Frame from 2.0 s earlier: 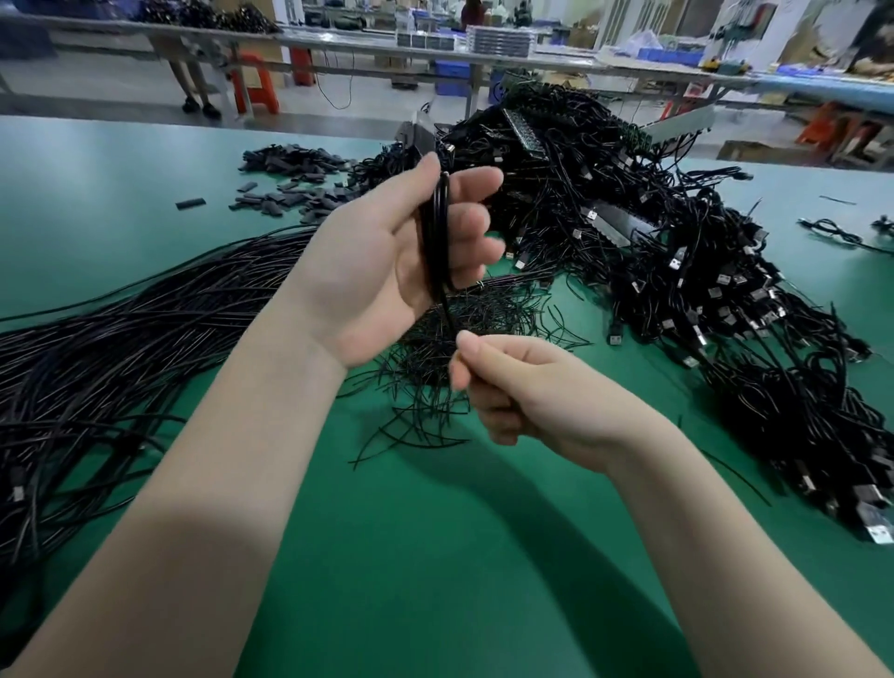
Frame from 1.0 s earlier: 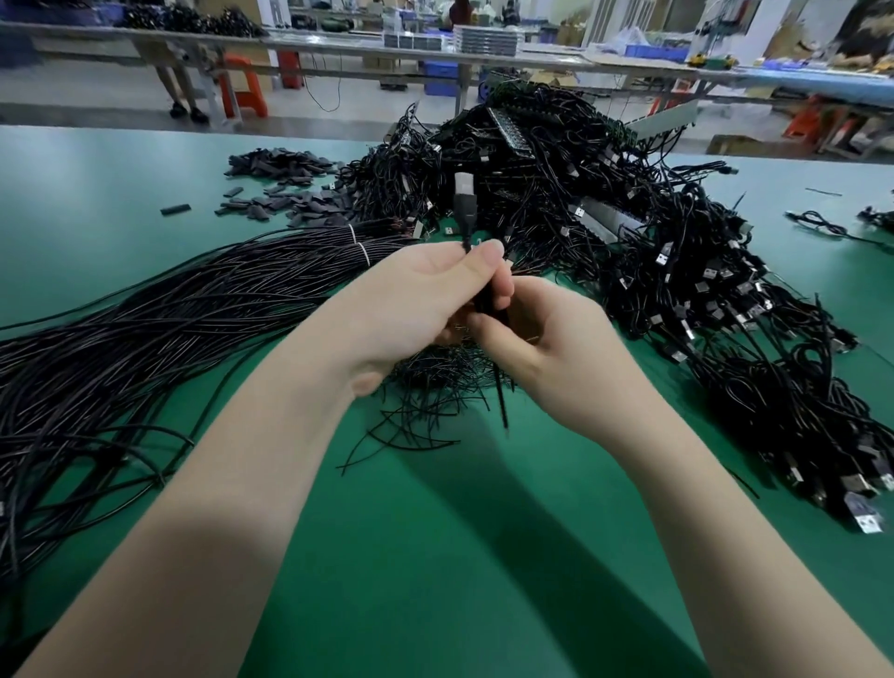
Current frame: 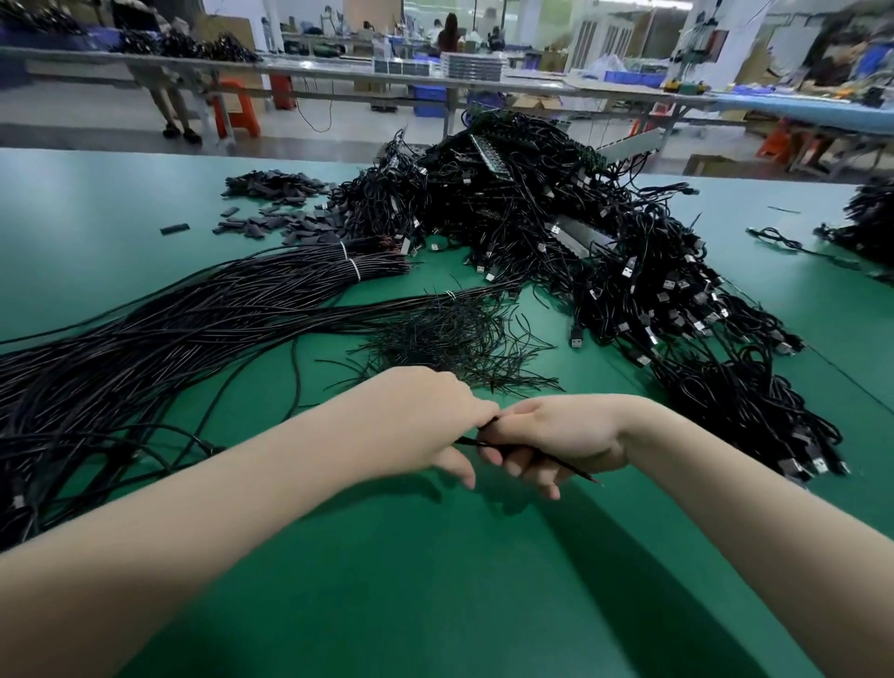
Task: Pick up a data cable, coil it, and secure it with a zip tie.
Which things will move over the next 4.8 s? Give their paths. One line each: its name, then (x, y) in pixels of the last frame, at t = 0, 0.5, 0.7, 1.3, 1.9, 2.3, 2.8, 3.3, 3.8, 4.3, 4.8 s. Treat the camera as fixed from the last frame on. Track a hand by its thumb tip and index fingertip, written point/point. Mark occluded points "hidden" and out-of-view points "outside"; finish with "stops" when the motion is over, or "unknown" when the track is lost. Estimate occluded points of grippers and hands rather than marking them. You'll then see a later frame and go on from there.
black USB data cable: (489, 436) (479, 414) (436, 385) (445, 380) (439, 377) (439, 374) (427, 371) (431, 378) (440, 390) (483, 390) (430, 363)
thin black tie: hidden hidden hidden hidden hidden (510, 381) (522, 341) (449, 375) (469, 383) (492, 392) (447, 357)
left hand: (489, 470)/(479, 421) (471, 404)/(448, 400) (443, 382)/(427, 395) (450, 378)/(448, 372) (439, 376)/(438, 398) (439, 376)/(430, 405) (431, 372)/(427, 395) (435, 377)/(429, 409) (441, 389)/(433, 401) (475, 393)/(495, 413) (433, 349)/(451, 373)
right hand: (479, 437)/(495, 461) (469, 390)/(473, 438) (542, 337)/(532, 362) (521, 366)/(524, 366) (527, 370)/(532, 363) (522, 373)/(519, 374) (534, 339)/(531, 339) (459, 366)/(464, 369) (449, 376)/(449, 383) (483, 389)/(490, 396) (455, 354)/(441, 324)

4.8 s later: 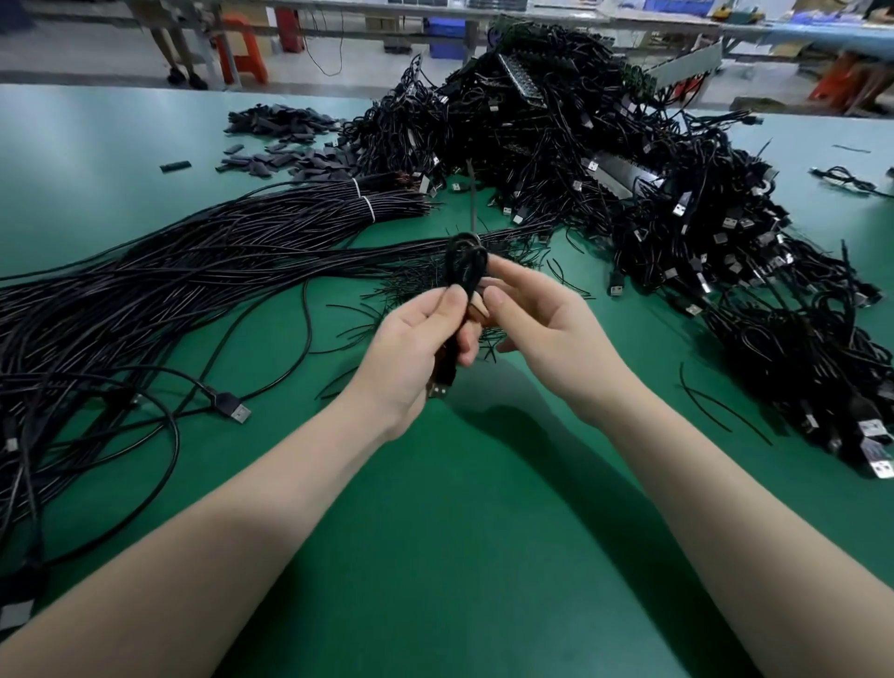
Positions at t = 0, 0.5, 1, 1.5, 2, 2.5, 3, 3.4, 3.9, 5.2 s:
black USB data cable: (458, 305) (475, 327) (460, 300) (462, 300) (468, 302) (470, 322) (463, 327) (458, 330) (463, 327) (457, 314)
thin black tie: (478, 298) (493, 324) (468, 317) (466, 318) (476, 318) (480, 320) (478, 315) (475, 314) (472, 318) (469, 319)
left hand: (462, 288)/(482, 316) (483, 310)/(499, 338) (451, 308)/(471, 345) (454, 307)/(482, 340) (465, 311)/(486, 334) (471, 314)/(475, 321) (470, 305)/(469, 318) (465, 311)/(465, 321) (462, 314)/(464, 321) (453, 311)/(455, 319)
right hand: (487, 295)/(471, 259) (497, 309)/(498, 331) (477, 312)/(467, 321) (459, 321)/(458, 319) (470, 322)/(464, 319) (480, 326)/(487, 322) (495, 311)/(488, 313) (483, 317)/(475, 294) (474, 315)/(474, 337) (471, 319)/(470, 325)

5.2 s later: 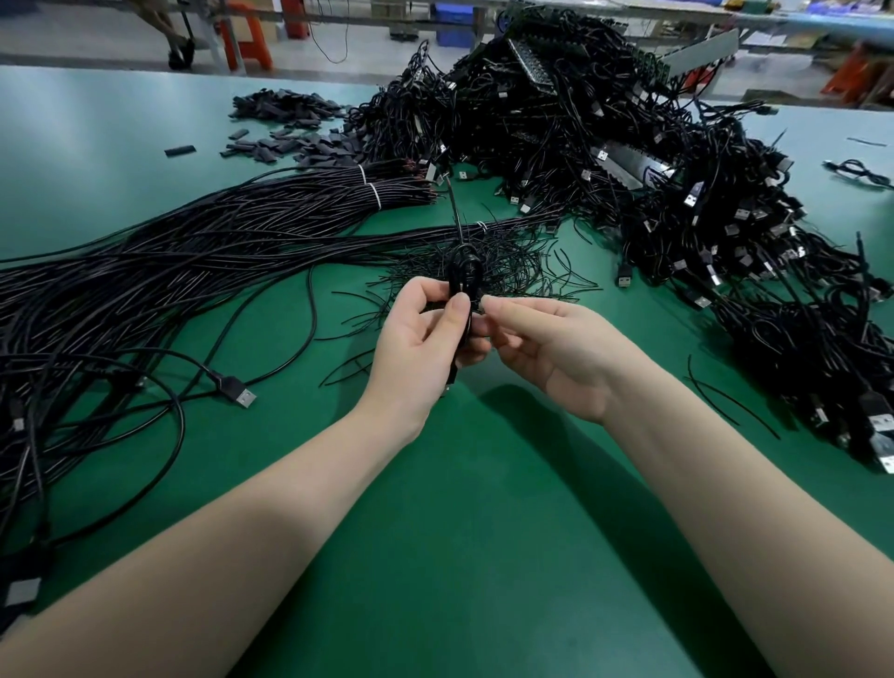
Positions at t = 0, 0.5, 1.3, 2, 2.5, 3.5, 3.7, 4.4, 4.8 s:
black USB data cable: (464, 301) (471, 310) (468, 309) (457, 325) (472, 308) (472, 305) (475, 305) (479, 312) (478, 317)
left hand: (459, 298)/(462, 306) (472, 302)/(473, 301) (471, 298)/(475, 293) (464, 305)/(460, 322) (471, 300)/(473, 298) (472, 303)/(478, 291) (474, 305)/(479, 293) (478, 304)/(485, 290) (475, 305)/(477, 302)
right hand: (478, 306)/(476, 311) (481, 311)/(486, 314) (484, 301)/(486, 315) (509, 307)/(496, 318) (483, 295)/(488, 313) (483, 306)/(483, 320) (484, 325)/(479, 325) (497, 314)/(484, 325) (497, 317)/(504, 331)

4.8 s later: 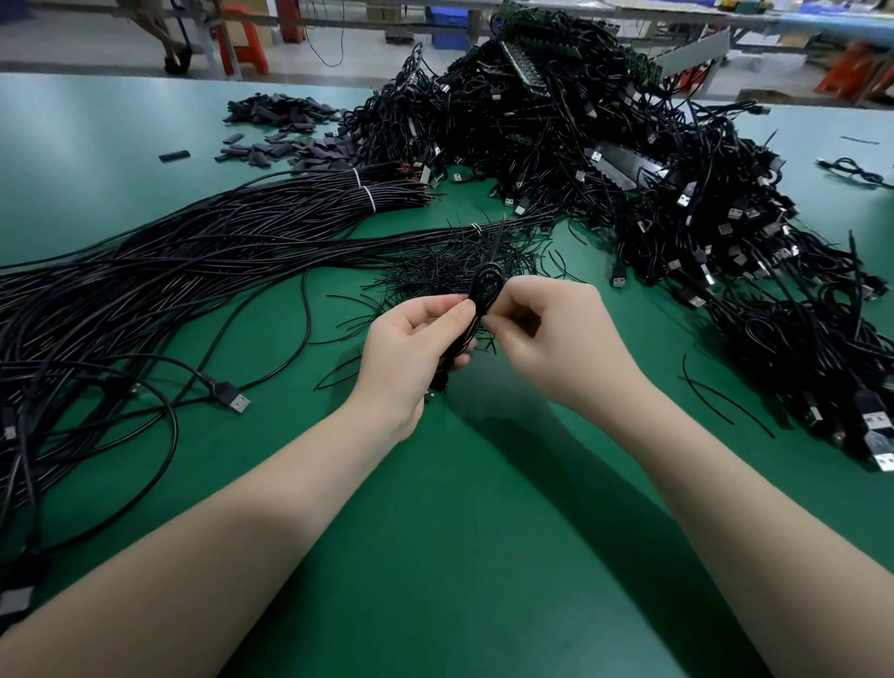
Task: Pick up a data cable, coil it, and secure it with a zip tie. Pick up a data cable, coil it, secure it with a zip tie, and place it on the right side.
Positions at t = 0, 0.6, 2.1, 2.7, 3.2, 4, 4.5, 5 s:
black USB data cable: (471, 319) (478, 315) (474, 316) (867, 171) hidden hidden hidden hidden
black USB data cable: hidden hidden hidden hidden hidden (58, 232) outside (570, 88)
left hand: (468, 307)/(470, 304) (495, 313)/(492, 311) (474, 309)/(495, 317) (460, 317)/(472, 301) (362, 279)/(368, 233) outside/(83, 20) outside (247, 75)/(290, 95)
right hand: (489, 319)/(497, 332) (521, 328)/(517, 327) (470, 327)/(482, 316) (859, 156)/(820, 188) (673, 256)/(684, 236) (530, 348)/(519, 341) outside unknown

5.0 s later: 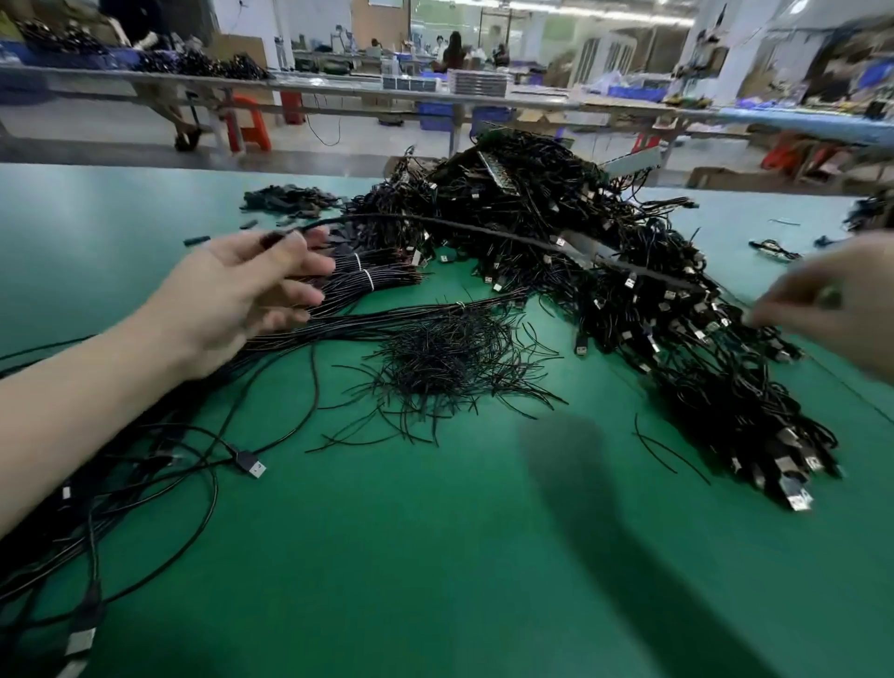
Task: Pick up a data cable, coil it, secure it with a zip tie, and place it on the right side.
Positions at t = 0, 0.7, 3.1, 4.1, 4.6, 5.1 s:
black USB data cable: (517, 238) (467, 464) (507, 295) (476, 306) (472, 342) (464, 296)
left hand: (300, 236)/(325, 240) (490, 239)/(526, 257) (488, 259)/(531, 300) (480, 253)/(532, 294) (521, 289)/(532, 371) (451, 224)/(527, 266)

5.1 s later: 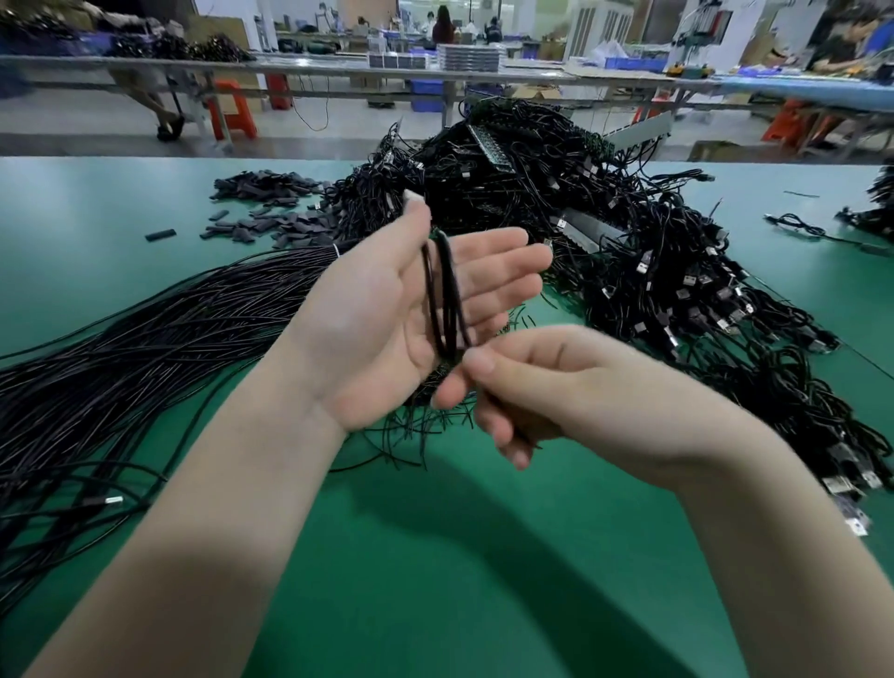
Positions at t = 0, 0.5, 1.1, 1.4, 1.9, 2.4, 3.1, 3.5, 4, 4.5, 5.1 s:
black USB data cable: (444, 296) (459, 308) (472, 318) (472, 322) (495, 414) (476, 450) (464, 418) (453, 398) (446, 395) (444, 403) (456, 409)
thin black tie: hidden hidden hidden (708, 471) hidden hidden hidden hidden (511, 432) (427, 424) (451, 424)
left hand: (426, 203)/(527, 254) (471, 224)/(505, 271) (471, 246)/(500, 305) (477, 273)/(501, 320) (501, 437)/(519, 385) (422, 437)/(436, 441) (460, 417)/(447, 458) (445, 402)/(450, 397) (443, 397)/(449, 389) (444, 400)/(435, 426) (448, 412)/(437, 431)
right hand: (465, 354)/(441, 408) (453, 358)/(450, 350) (450, 342)/(457, 326) (460, 335)/(444, 309) (480, 417)/(498, 450) (476, 429)/(493, 460) (677, 457)/(695, 465) (666, 452)/(663, 457) (547, 418)/(533, 400) (456, 398)/(431, 408) (463, 401)/(456, 397)

